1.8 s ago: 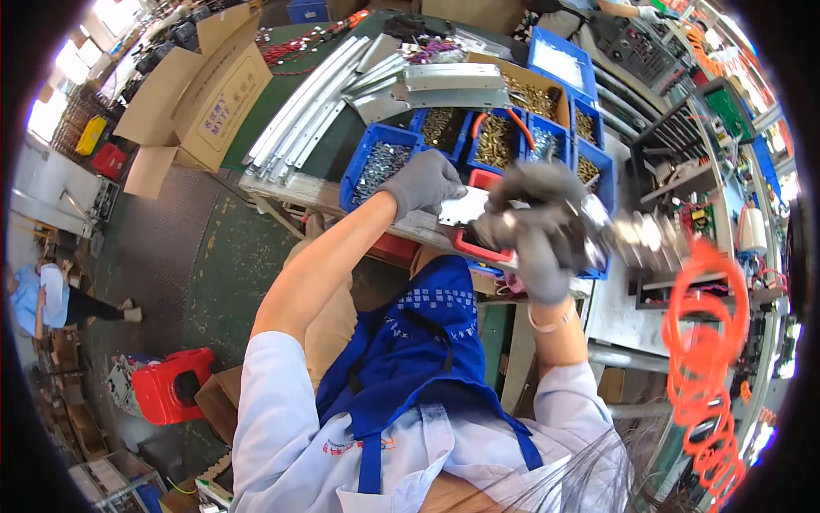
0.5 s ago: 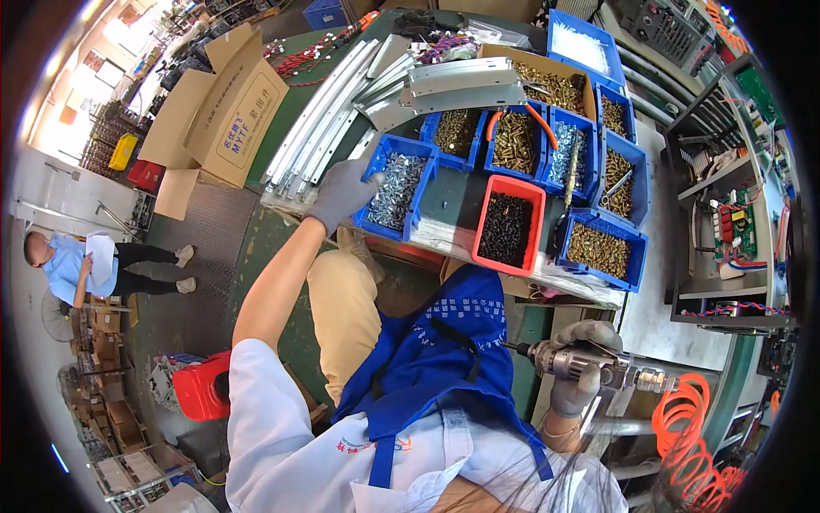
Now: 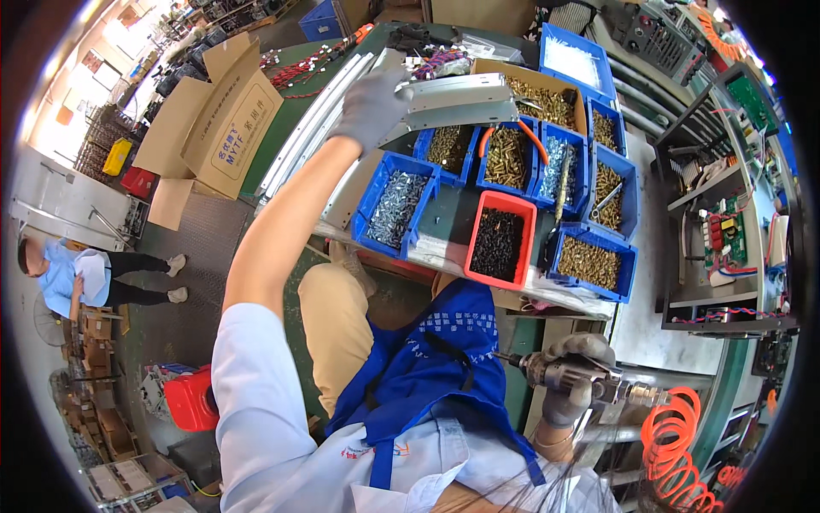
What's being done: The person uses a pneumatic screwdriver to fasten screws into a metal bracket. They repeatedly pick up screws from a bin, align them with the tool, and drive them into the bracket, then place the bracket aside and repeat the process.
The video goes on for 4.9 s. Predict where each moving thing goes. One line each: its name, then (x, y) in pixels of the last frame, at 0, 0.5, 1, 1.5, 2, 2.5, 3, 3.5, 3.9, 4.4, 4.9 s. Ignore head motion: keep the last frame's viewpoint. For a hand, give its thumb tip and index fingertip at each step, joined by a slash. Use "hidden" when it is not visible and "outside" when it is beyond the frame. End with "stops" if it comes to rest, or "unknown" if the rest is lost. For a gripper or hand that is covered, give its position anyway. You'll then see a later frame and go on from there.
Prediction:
pneumatic screwdriver with orange coiled hose: (583, 378) (579, 370) (571, 367) (582, 382) (595, 405) (584, 392) (589, 400) (582, 393) (614, 375) (632, 324) (627, 295)
flat metal bracket: hidden hidden hidden (309, 100) (496, 238) stops
left hand: (414, 94)/(401, 80) (344, 141)/(333, 139) (369, 119)/(371, 116) (270, 91)/(281, 81) (450, 214)/(461, 205) (403, 218)/(413, 200) (398, 191)/(409, 187) (379, 177)/(392, 174) (440, 209)/(460, 204) (497, 231)/(509, 233) (503, 232)/(512, 242)
right hand: (585, 390)/(587, 341) (585, 375)/(587, 333) (580, 372)/(586, 329) (586, 391)/(594, 341) (596, 426)/(607, 369) (593, 408)/(598, 352) (596, 412)/(603, 361) (592, 404)/(598, 349) (632, 401)/(645, 334) (664, 361)/(679, 282) (662, 308)/(664, 249)

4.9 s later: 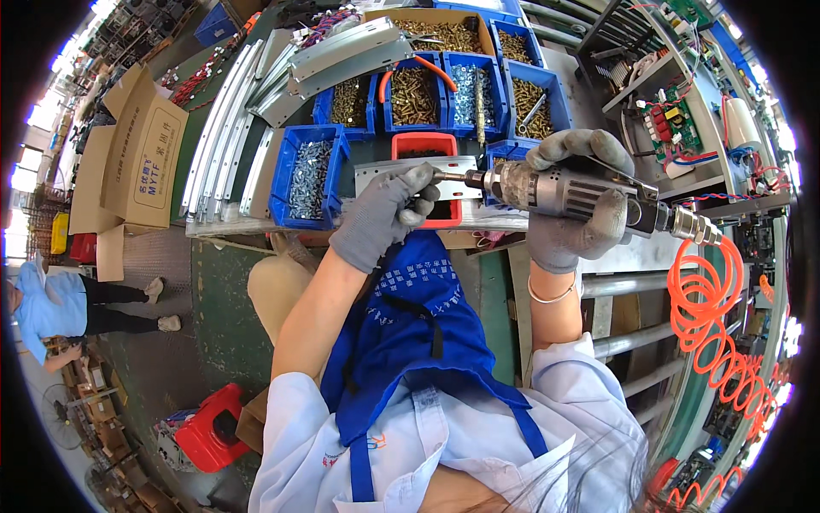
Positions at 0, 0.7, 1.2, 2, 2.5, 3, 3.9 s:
pneumatic screwdriver with orange coiled hose: (573, 196) (552, 143) (516, 92) (586, 212) (580, 203) (577, 200) (576, 165)
left hand: (421, 170)/(435, 178) (457, 185)/(460, 170) (456, 185)/(458, 172) (424, 172)/(435, 160) (423, 174)/(434, 160) (422, 168)/(437, 163) (441, 168)/(443, 180)
right hand: (618, 202)/(603, 137) (550, 115)/(549, 99) (479, 84)/(484, 77) (612, 219)/(601, 145) (601, 209)/(594, 134) (603, 205)/(596, 132) (623, 145)/(596, 103)

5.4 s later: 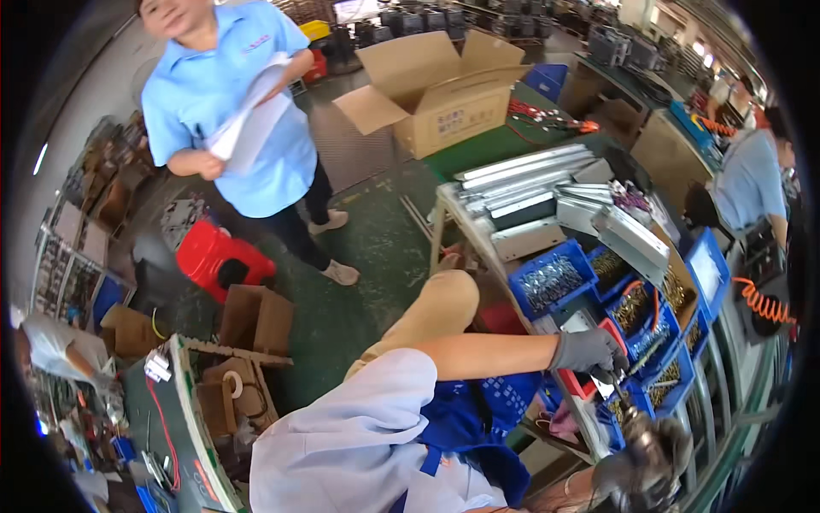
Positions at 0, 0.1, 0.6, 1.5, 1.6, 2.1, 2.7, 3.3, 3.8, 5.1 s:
pneumatic screwdriver with orange coiled hose: (644, 455) (618, 451) (594, 433) (525, 362) (523, 360) (514, 355) (511, 351) (626, 425) (645, 377) (640, 292)
left hand: (604, 364)/(615, 362) (583, 361)/(593, 362) (566, 360)/(562, 372) (501, 316)/(509, 331) (499, 314)/(505, 329) (507, 311)/(508, 328) (511, 307)/(516, 320) (569, 366)/(576, 364) (569, 346)/(572, 340) (558, 342)/(556, 346)
right hand: (658, 414)/(658, 402) (658, 444)/(654, 428) (616, 437)/(625, 403) (507, 338)/(508, 314) (504, 336)/(506, 313) (480, 323)/(487, 305) (473, 317)/(486, 303) (647, 440)/(667, 407) (658, 365)/(666, 353) (621, 275)/(627, 267)

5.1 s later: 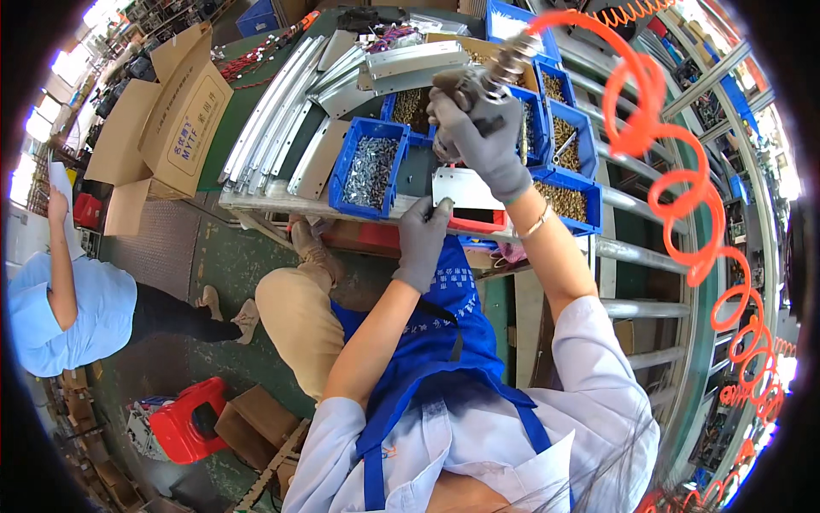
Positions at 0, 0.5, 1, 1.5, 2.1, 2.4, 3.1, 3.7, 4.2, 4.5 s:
pneumatic screwdriver with orange coiled hose: (474, 100) (543, 235) (548, 233) (552, 191) (513, 161) (481, 142) (577, 246) (591, 309) (581, 268) (591, 259)
flat metal bracket: (477, 189) (485, 186) (485, 186) (485, 186) (475, 191) (475, 194) (474, 197) (293, 151) (327, 150) (327, 150)
left hand: (445, 203)/(448, 208) (416, 235)/(426, 229) (412, 236)/(425, 243) (444, 208)/(443, 208) (425, 196)/(421, 207) (427, 193)/(427, 200) (440, 185)/(440, 200) (288, 174)/(290, 190) (290, 151)/(285, 164) (320, 105)/(307, 108)
right hand: (437, 101)/(439, 89) (538, 234)/(516, 195) (565, 234)/(545, 183) (585, 170)/(562, 136) (503, 138)/(500, 118) (445, 137)/(445, 123) (531, 234)/(555, 182) (610, 349)/(608, 263) (596, 290)/(589, 229) (610, 275)/(603, 224)

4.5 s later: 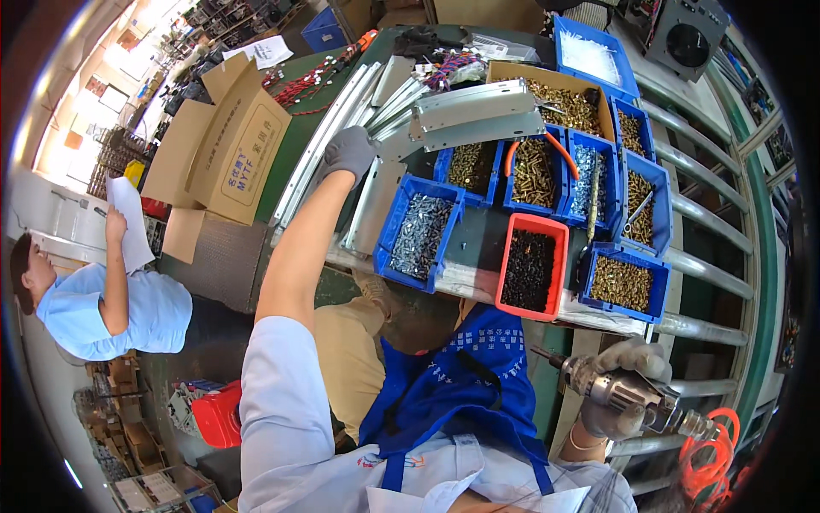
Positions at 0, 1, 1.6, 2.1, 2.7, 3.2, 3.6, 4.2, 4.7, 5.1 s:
pneumatic screwdriver with orange coiled hose: (624, 394) (635, 431) (664, 419) (675, 359) (671, 346) (676, 298) (662, 238) (644, 197) (679, 280) (677, 309)
flat metal bracket: hidden (460, 169) (544, 273) (536, 268) (536, 268) (536, 268) (526, 261) (527, 259) (538, 268) (538, 268)
left hand: (378, 143)/(365, 144) (377, 191)/(379, 178) (504, 257)/(522, 243) (546, 261)/(558, 257) (550, 266)/(563, 264) (563, 265)/(565, 259) (555, 272)/(564, 259) (558, 270)/(563, 258) (544, 251)/(557, 237) (544, 242)/(554, 242)
right hand: (635, 419)/(652, 352) (645, 466)/(667, 400) (677, 453)/(710, 384) (694, 388)/(715, 314) (703, 364)/(712, 297) (703, 283)/(703, 246) (650, 212)/(651, 197) (614, 189)/(615, 179) (685, 251)/(689, 219) (699, 294)/(708, 251)

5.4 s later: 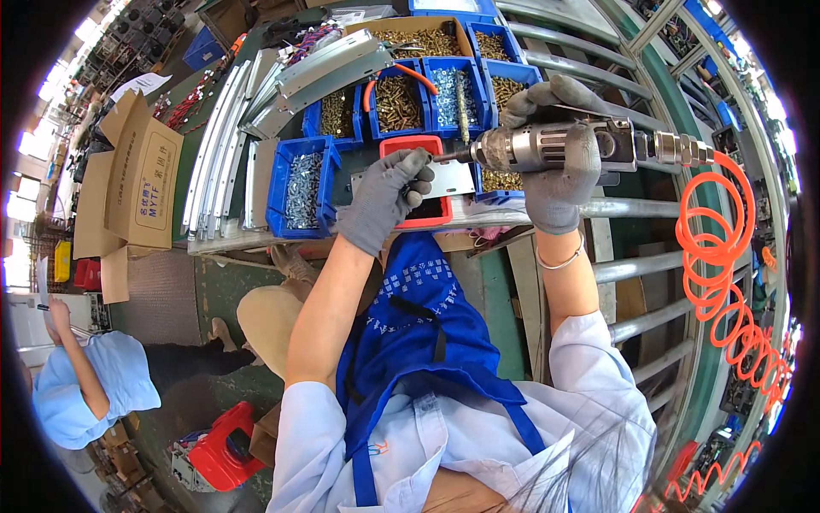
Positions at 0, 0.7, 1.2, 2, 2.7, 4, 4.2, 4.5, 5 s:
pneumatic screwdriver with orange coiled hose: (553, 147) (548, 130) (538, 134) (538, 159) (514, 161) (458, 126) (424, 119) (384, 102) (375, 100)
left hand: (414, 157)/(426, 159) (443, 167)/(443, 158) (446, 182)/(446, 168) (401, 178)/(415, 165) (377, 178)/(398, 183) (371, 192)/(378, 190) (393, 198)/(391, 195) (393, 197)/(392, 193) (390, 212)/(393, 201)
right hand: (580, 125)/(555, 80) (561, 102)/(540, 74) (509, 120)/(507, 104) (567, 140)/(550, 89) (543, 140)/(515, 88) (452, 99)/(441, 84) (405, 98)/(397, 82) (347, 105)/(349, 95) (346, 108)/(339, 88)

